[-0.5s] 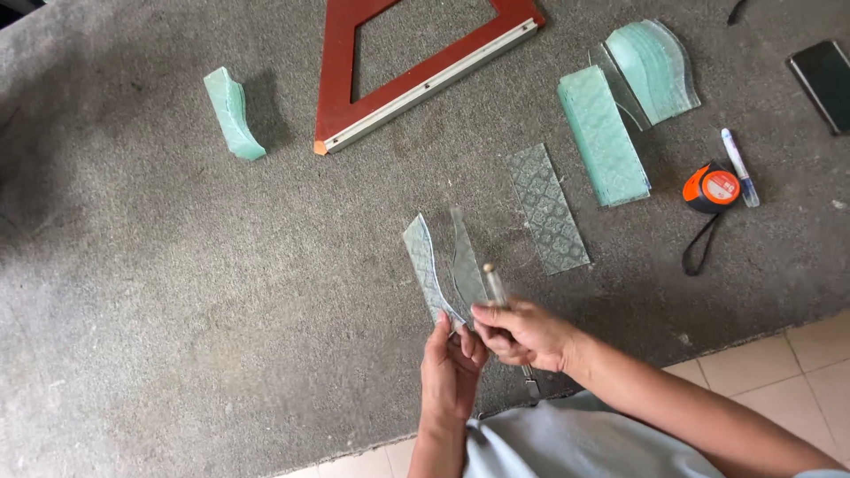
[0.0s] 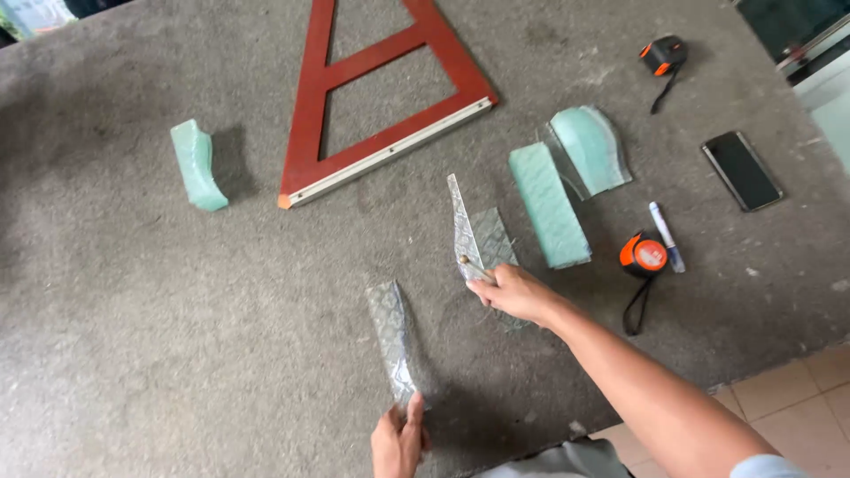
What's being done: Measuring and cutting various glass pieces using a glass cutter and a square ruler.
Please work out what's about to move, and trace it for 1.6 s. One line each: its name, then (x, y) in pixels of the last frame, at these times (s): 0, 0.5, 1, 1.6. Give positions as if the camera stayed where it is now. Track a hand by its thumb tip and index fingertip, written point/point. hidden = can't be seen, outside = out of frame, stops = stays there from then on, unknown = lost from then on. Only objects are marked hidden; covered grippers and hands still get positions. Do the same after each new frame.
wavy patterned glass piece with blue edge: (393, 343) (409, 332) stops
narrow tapered glass offcut: (465, 239) (527, 223) (628, 304) (540, 271)
rectangular patterned glass sheet: (495, 252) (495, 252) (527, 252) (492, 377)
brass-tipped glass cutter: (483, 274) (548, 275) (651, 370) (565, 302)
left hand: (417, 396)/(422, 426) (423, 384)/(399, 392) (534, 280)/(487, 268) (488, 376)/(437, 368)
right hand: (472, 286)/(494, 304) (532, 286)/(551, 311) (631, 371)/(644, 386) (559, 316)/(579, 335)

